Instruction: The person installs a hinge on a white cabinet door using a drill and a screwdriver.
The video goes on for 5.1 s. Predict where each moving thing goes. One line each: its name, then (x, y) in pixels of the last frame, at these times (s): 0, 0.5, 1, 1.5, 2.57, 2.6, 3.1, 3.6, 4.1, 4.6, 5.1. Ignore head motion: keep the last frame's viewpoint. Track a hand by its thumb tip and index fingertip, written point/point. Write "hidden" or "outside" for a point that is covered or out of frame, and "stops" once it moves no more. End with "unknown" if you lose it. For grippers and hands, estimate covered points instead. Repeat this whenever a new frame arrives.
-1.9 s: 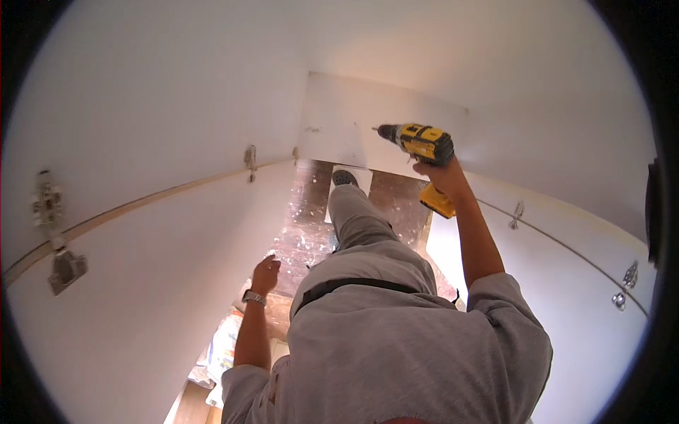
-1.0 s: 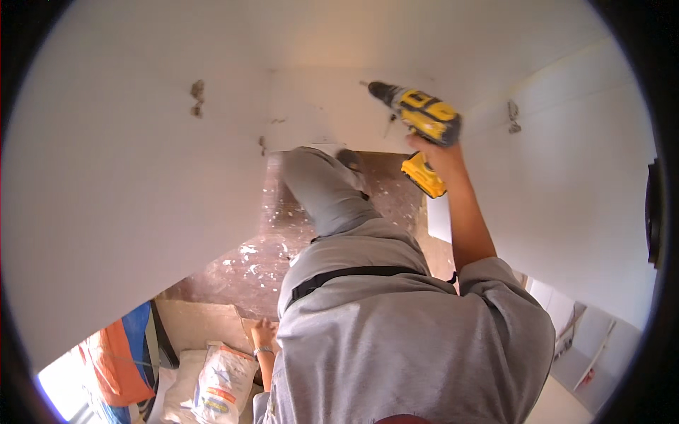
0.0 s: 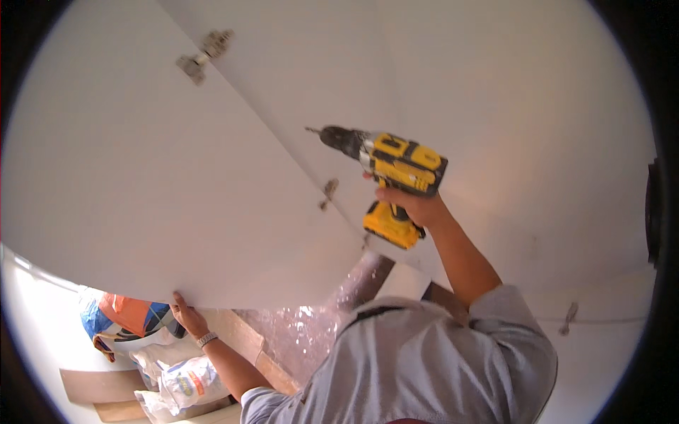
yellow and black cordless drill: (399, 170) (386, 177) (338, 67) (296, 16) (429, 245) (430, 249) (430, 269) (430, 287) (433, 304) (411, 284) (406, 264)
white cabinet door: (170, 201) (186, 206) (166, 184) (164, 184) (200, 275) stops
small white rectangular board: (404, 284) (404, 284) (404, 284) (404, 284) (404, 284) (404, 284) (404, 284) (404, 284) (405, 289) (391, 314) (419, 295)
left hand: (177, 294)/(176, 286) (193, 310)/(193, 301) (205, 297)/(200, 289) (204, 298)/(197, 291) (197, 321)/(213, 312) (201, 328)/(217, 320) (372, 350)/(366, 343) (374, 309)/(368, 303) (385, 272)/(379, 280) (371, 305)/(368, 308) (361, 266)/(361, 267)
right hand: (379, 192)/(375, 171) (368, 201)/(366, 182) (310, 100)/(309, 85) (272, 54)/(276, 41) (420, 247)/(419, 247) (420, 252)/(419, 252) (420, 271)/(419, 271) (422, 289)/(421, 287) (426, 305)/(428, 302) (405, 287)/(403, 284) (399, 268)/(396, 265)

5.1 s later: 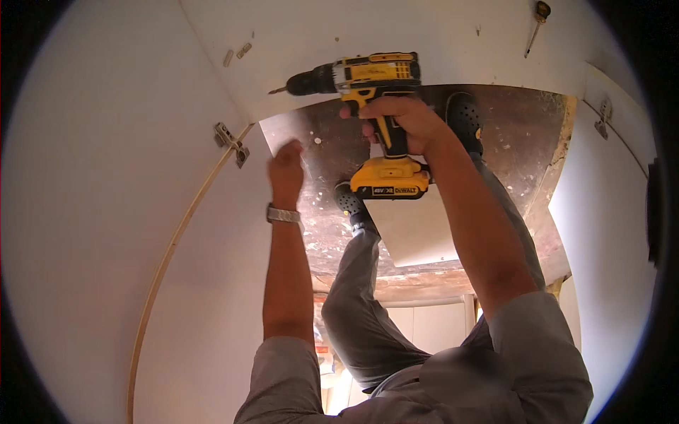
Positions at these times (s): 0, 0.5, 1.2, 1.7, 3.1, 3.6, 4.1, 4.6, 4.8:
yellow and black cordless drill: (371, 79) (347, 98) (303, 98) (303, 98) (310, 92) (308, 87) (331, 76) (411, 102) (409, 118)
left hand: (295, 147)/(299, 145) outside outside outside outside outside outside (305, 61)/(283, 50) (357, 250)/(347, 247)
right hand: (364, 111)/(350, 101) (338, 124)/(330, 119) (297, 121)/(295, 121) (297, 120)/(293, 119) (303, 115)/(301, 114) (303, 110)/(298, 108) (323, 104)/(316, 97) (391, 131)/(384, 117) (389, 144)/(383, 132)

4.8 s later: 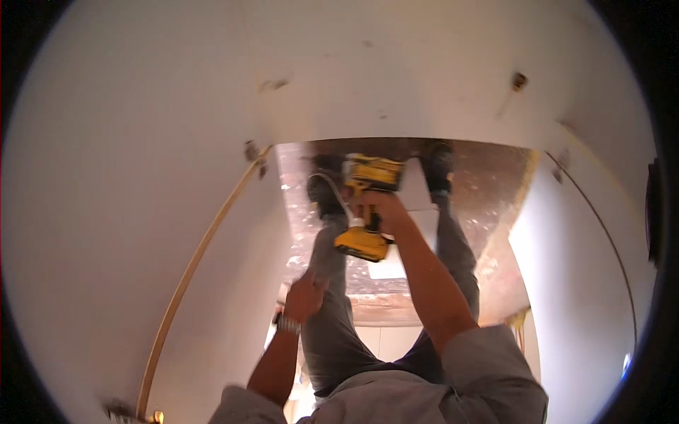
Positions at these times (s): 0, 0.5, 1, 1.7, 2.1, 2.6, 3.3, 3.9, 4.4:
yellow and black cordless drill: (371, 178) (330, 232) (355, 210) (372, 203) (363, 192) (347, 167) (321, 156) (321, 153) (361, 154)
small screw: (401, 39) (401, 39) (401, 39) (377, 38) hidden hidden hidden hidden hidden
left hand: (326, 282)/(317, 280) (346, 239)/(351, 209) (368, 239)/(357, 216) (376, 231)/(364, 209) (368, 222)/(350, 201) (361, 211)/(330, 185) (329, 208)/(319, 200) (325, 204)/(317, 198) (360, 214)/(353, 209)
right hand: (355, 200)/(350, 189) (353, 267)/(342, 225) (435, 89)/(440, 87) (380, 40)/(382, 39) (361, 85)/(358, 79) (337, 190)/(332, 174) (312, 180)/(306, 169) (309, 172)/(307, 168) (347, 165)/(341, 160)

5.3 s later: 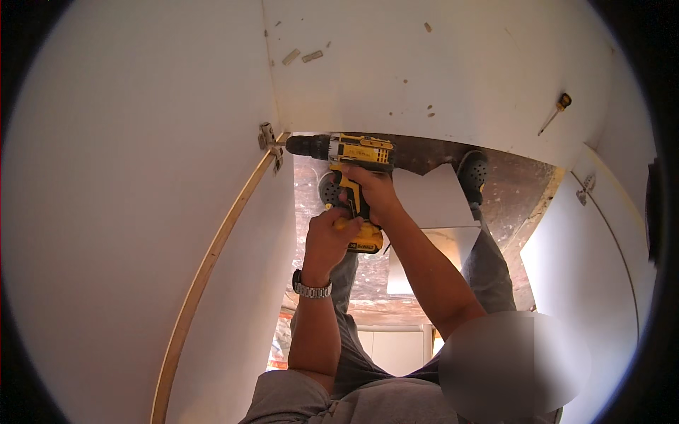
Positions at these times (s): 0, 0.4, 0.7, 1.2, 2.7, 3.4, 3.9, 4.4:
yellow and black cordless drill: (356, 155) (350, 148) (350, 142) (353, 142) (350, 140) (350, 138) (350, 137) (391, 133)
left hand: (359, 220)/(353, 221) (354, 212)/(349, 213) (354, 209)/(349, 210) (353, 208)/(347, 205) (349, 208)/(343, 206) (352, 209)/(346, 208) (352, 209)/(348, 205) (352, 195)/(353, 195)
right hand: (348, 167)/(344, 160) (340, 160)/(336, 157) (340, 155)/(335, 152) (340, 155)/(335, 153) (337, 157)/(331, 152) (337, 155)/(333, 154) (339, 154)/(333, 152) (380, 151)/(372, 145)

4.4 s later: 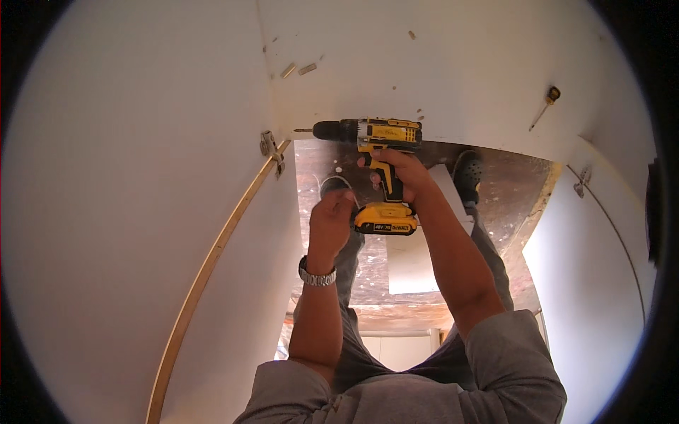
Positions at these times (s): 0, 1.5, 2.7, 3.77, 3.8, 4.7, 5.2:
yellow and black cordless drill: (384, 137) hidden outside hidden hidden outside outside
left hand: (351, 197)/(351, 197) outside outside unknown

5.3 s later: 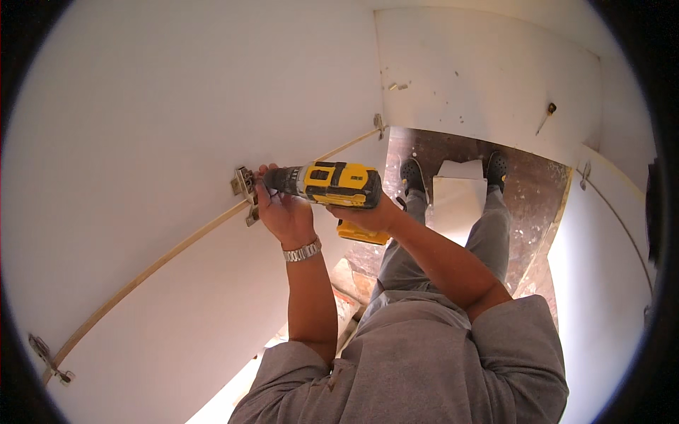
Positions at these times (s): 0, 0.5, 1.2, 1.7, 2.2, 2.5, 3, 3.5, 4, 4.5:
yellow and black cordless drill: (336, 184) (346, 184) (444, 199) (371, 198) (338, 192) (339, 190) (336, 194) (340, 190) (342, 187) (351, 190)
left hand: (257, 184)/(260, 170) (259, 174)/(264, 168) (363, 190)/(367, 183) (304, 225)/(314, 208) (269, 196)/(273, 183) (268, 195)/(272, 182) (271, 199)/(273, 184) (266, 198)/(268, 183) (262, 189)/(265, 177) (263, 164)/(268, 159)
right hand: (328, 213)/(323, 196) (338, 211)/(336, 191) (432, 220)/(434, 203) (356, 227)/(354, 209) (323, 217)/(321, 198) (324, 214)/(321, 196) (317, 219)/(318, 205) (322, 215)/(323, 203) (330, 213)/(328, 194) (340, 213)/(340, 197)

